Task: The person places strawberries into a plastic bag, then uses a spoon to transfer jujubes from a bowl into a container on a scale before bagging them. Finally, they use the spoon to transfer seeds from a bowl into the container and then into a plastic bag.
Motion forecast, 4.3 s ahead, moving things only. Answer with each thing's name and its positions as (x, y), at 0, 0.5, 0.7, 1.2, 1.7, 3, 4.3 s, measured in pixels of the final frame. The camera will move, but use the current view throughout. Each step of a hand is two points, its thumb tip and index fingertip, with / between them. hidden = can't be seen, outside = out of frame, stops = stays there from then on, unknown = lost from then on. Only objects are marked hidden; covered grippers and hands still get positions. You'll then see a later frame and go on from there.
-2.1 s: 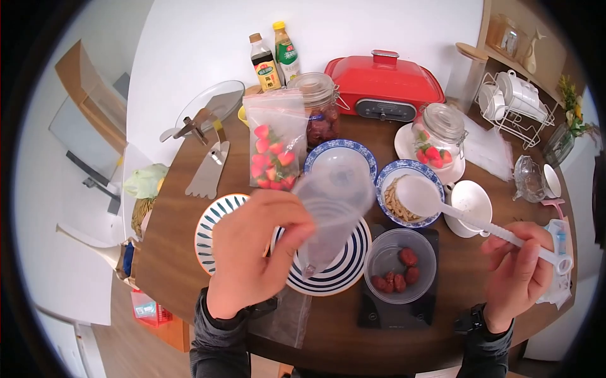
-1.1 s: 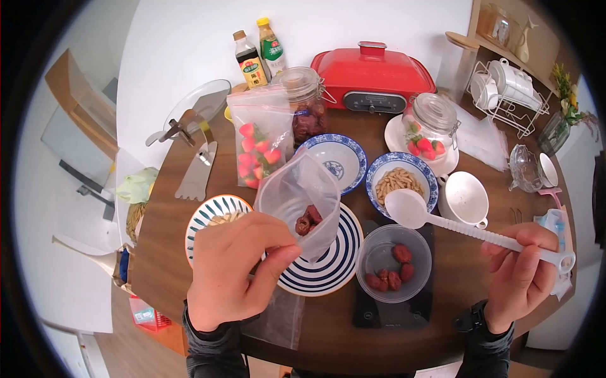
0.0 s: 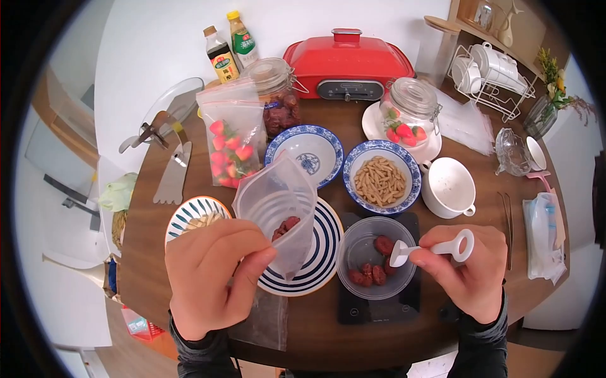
clear zip bag with jujubes: (280, 213) (283, 206) (287, 208) (289, 207) (312, 216) stops
white long-handled plastic spoon: (431, 249) (425, 241) (420, 234) (403, 218) (448, 188) (407, 257) (456, 189)
dried red jujube: (383, 245) (377, 240) (370, 241) (353, 258) (363, 193) hidden hidden
dried red jujube: (356, 277) (356, 277) (356, 277) (356, 277) (356, 277) (356, 277) (369, 182)
left hand: (267, 250)/(265, 246) (263, 244)/(260, 240) (275, 254)/(274, 250) (285, 262)/(281, 256) (304, 280)/(305, 270) (299, 272)/(299, 266) (297, 272)/(298, 267)
right hand: (407, 260)/(428, 248) (413, 241)/(427, 238) (413, 238)/(422, 234) (420, 194)/(414, 197) (514, 172)/(492, 175) (395, 263)/(406, 255) (517, 188)/(501, 184)

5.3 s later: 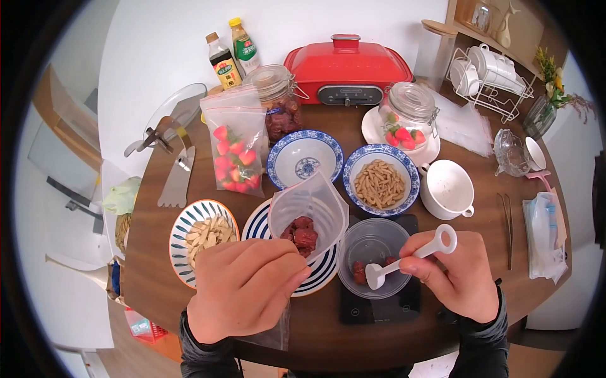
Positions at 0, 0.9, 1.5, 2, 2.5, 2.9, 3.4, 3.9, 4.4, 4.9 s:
clear zip bag with jujubes: (309, 215) (308, 216) (310, 223) (314, 221) (313, 219) (313, 219) (312, 221) (313, 225) (315, 227) (320, 224)
white long-handled plastic spoon: (409, 259) (402, 223) (432, 206) (461, 220) (422, 254) (415, 264) (391, 240) (444, 197) (428, 235) (426, 257)
dried red jujube: (359, 272) (353, 270) (341, 197) hidden hidden hidden hidden hidden hidden hidden
dried red jujube: (376, 278) (376, 278) (376, 278) (376, 278) (376, 278) (376, 278) (352, 281) (384, 215) (325, 226) hidden
left hand: (297, 269)/(298, 263) (296, 273)/(298, 264) (304, 274)/(305, 268) (300, 277)/(304, 265) (302, 274)/(301, 266) (303, 275)/(303, 267) (301, 272)/(302, 266) (305, 274)/(306, 269) stops
right hand: (401, 268)/(407, 261) (423, 190)/(415, 200) (496, 208)/(473, 200) (521, 231)/(496, 215) (415, 259)/(420, 257) (407, 266)/(415, 266) (408, 211)/(401, 220) (500, 165)/(478, 173) (482, 256)/(472, 225) (416, 259)/(425, 253)

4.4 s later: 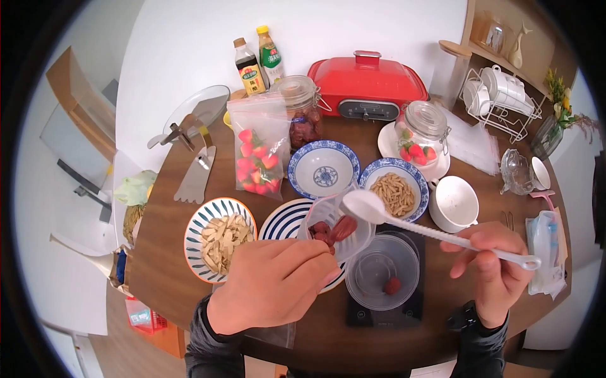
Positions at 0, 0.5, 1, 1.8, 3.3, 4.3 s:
clear zip bag with jujubes: (337, 227) (341, 225) (341, 225) (326, 227) (297, 233) (311, 233)
white long-handled plastic spoon: (436, 233) (435, 258) (405, 247) (427, 225) (419, 216) (419, 216)
round clear plastic container: (383, 271) (383, 271) (383, 271) (383, 271) (389, 271) (479, 195)
dried red jujube: (392, 285) (392, 285) (372, 287) (331, 223) hidden hidden
left hand: (326, 271)/(330, 264) (328, 271)/(331, 265) (330, 273)/(332, 265) (318, 266)/(317, 262) (280, 242)/(276, 238) (292, 247)/(288, 243)
right hand: (481, 256)/(473, 231) (424, 260)/(431, 255) (410, 226)/(406, 234) (474, 236)/(462, 219) (432, 283)/(423, 275) (498, 217)/(490, 220)

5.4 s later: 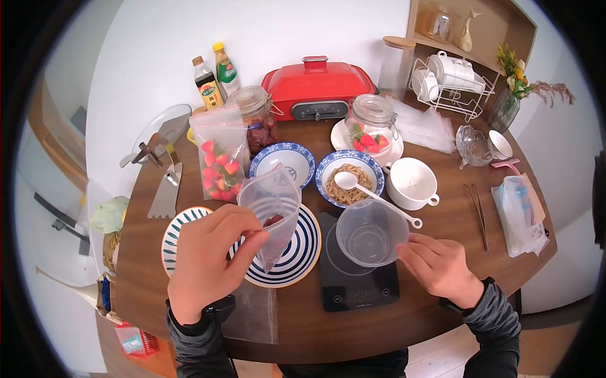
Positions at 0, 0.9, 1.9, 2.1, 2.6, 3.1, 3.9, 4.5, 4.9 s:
clear zip bag with jujubes: (273, 213) (330, 329) (348, 326) (349, 331) (336, 336) (331, 337) (340, 334) (223, 193) (217, 179)
left hand: (260, 234)/(255, 230) (306, 375)/(309, 376) (305, 342)/(303, 339) (305, 349)/(304, 344) (312, 351)/(312, 347) (324, 355)/(324, 350) (338, 354)/(344, 347) (183, 174)/(183, 165) (187, 152)/(185, 148)
right hand: (412, 258)/(403, 245) (396, 350)/(391, 309) (402, 330)/(403, 323) (401, 338)/(402, 329) (382, 345)/(384, 339) (359, 352)/(362, 346) (362, 351)/(366, 344) (448, 225)/(443, 231) (418, 234)/(415, 238)

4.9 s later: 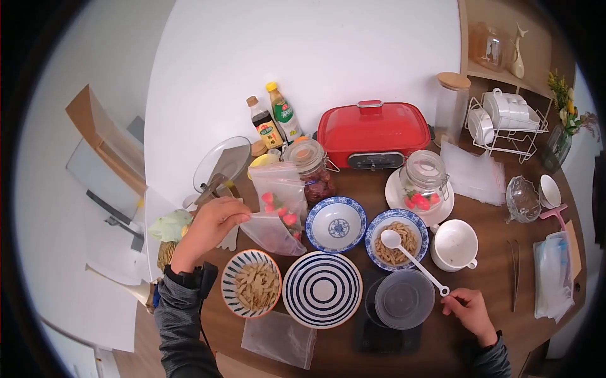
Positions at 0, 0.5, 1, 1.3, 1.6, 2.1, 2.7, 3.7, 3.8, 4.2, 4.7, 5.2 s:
empty clear zip bag: (279, 338) (279, 338) (279, 338) (281, 335) (270, 337) (265, 349) (251, 344) (243, 338) (248, 339) (268, 333) (277, 307) (307, 286)
left hand: (247, 219)/(245, 214) (249, 208)/(249, 194) (273, 317)/(280, 309) (298, 363)/(312, 355) (294, 360)/(299, 355) (270, 356)/(271, 345) (264, 367)/(259, 361) (264, 367)/(261, 363) (268, 369)/(266, 363) (286, 362)/(289, 358) (292, 344)/(297, 341) (325, 328)/(328, 325)
right hand: (447, 299)/(444, 302) (442, 301)/(438, 303) (446, 295)/(442, 300) (445, 294)/(441, 299) (446, 294)/(441, 299) (446, 294)/(441, 299) (447, 293)/(443, 298) (445, 294)/(440, 298) (445, 295)/(440, 299) (473, 297)/(468, 299) (462, 298)/(457, 301) (442, 289)/(436, 291)

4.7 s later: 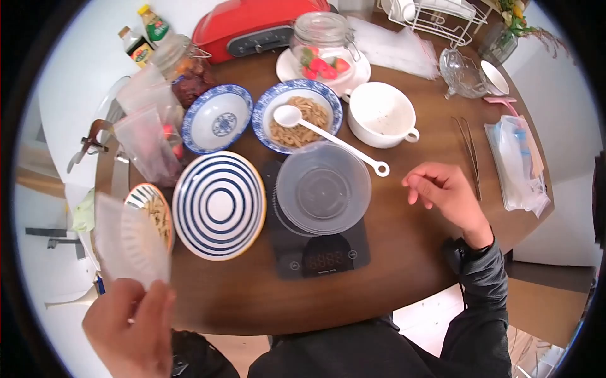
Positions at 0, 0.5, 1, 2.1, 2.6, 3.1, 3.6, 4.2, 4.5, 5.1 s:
white long-handled plastic spoon: (332, 139) (332, 139) (332, 139) (329, 136) (398, 105) (390, 111) (385, 112) (405, 115) (403, 120) (366, 78)
empty clear zip bag: (134, 243) (163, 196) (159, 173) (159, 171) (130, 172) (135, 175) (135, 175) (137, 173) (134, 172) (128, 172)
left hand: (161, 297)/(160, 289) (208, 258)/(206, 252) (206, 231)/(197, 226) (199, 241)/(200, 233) (172, 235)/(166, 227) (187, 236)/(173, 231) (186, 238)/(173, 232) (187, 235)/(175, 227) unknown
right hand: (413, 179)/(406, 184) (379, 171)/(371, 176) (381, 170)/(375, 173) (383, 166)/(373, 175) (444, 149)/(430, 158) (435, 151)/(422, 160) (430, 156)/(415, 162) (443, 158)/(444, 140) (440, 164)/(442, 145) (379, 85)/(375, 75)

